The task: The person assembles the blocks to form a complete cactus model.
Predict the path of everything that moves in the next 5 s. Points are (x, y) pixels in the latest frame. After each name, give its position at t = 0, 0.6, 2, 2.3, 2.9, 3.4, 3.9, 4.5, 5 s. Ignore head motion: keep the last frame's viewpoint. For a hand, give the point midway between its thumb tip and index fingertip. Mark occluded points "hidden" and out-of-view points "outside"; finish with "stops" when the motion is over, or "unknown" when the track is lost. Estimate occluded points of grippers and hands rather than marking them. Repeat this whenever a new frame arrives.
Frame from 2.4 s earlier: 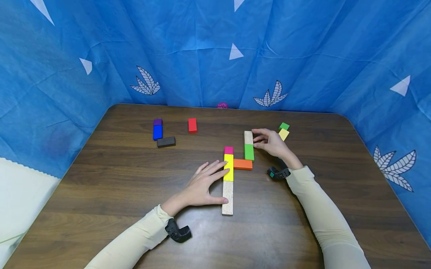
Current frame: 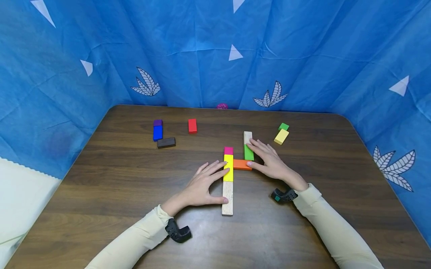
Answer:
red rectangular block: (193, 126) (193, 126) (193, 126) (193, 127) (208, 127) (222, 135) (226, 139) stops
left hand: (228, 186) (188, 123) (187, 125) (188, 125) (203, 125) (218, 134) (222, 138) stops

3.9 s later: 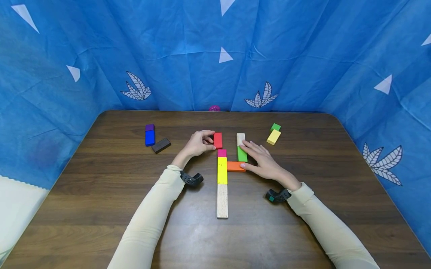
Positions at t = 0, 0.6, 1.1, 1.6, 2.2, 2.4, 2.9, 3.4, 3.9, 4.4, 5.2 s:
left hand: (214, 140) (216, 141) (216, 141) (217, 141) (218, 142) (218, 142) (215, 141) (223, 168) (225, 184) unknown

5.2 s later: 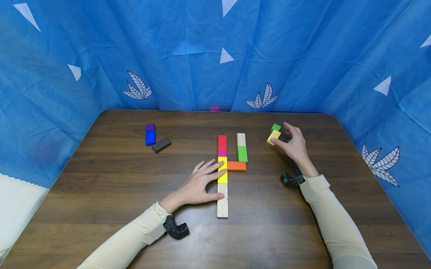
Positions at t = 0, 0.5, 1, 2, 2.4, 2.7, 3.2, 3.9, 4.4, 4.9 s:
pale yellow rectangular block: (273, 137) (274, 137) (274, 137) (274, 136) (273, 131) (260, 122) (237, 118) (225, 125) (223, 128) (223, 129)
right hand: (280, 130) (279, 135) (278, 137) (279, 136) (278, 130) (265, 122) (240, 116) (226, 123) (225, 127) (225, 127)

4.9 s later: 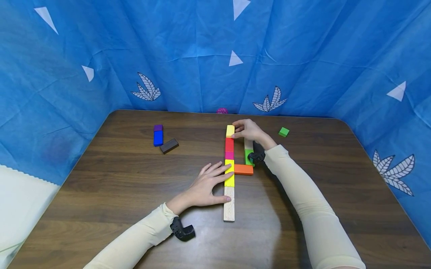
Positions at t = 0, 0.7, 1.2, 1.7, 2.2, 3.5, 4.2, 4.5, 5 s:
right hand: (232, 130) (232, 131) (232, 131) (233, 128) (250, 124) (291, 128) stops

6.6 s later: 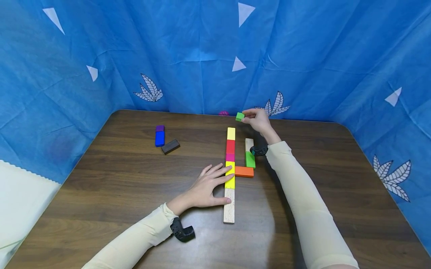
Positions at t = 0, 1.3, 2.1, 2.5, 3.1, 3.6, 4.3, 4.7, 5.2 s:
small green cube block: (240, 117) (232, 124) stops
right hand: (243, 115) (233, 122) (234, 124) (234, 124) (245, 120) (259, 132) (252, 156) (249, 163) unknown

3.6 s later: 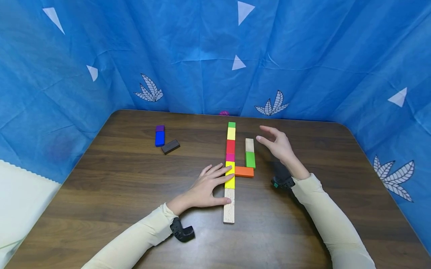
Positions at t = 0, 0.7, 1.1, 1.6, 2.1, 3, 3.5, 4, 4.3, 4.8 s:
right hand: (259, 131) (253, 155) (249, 162) unknown

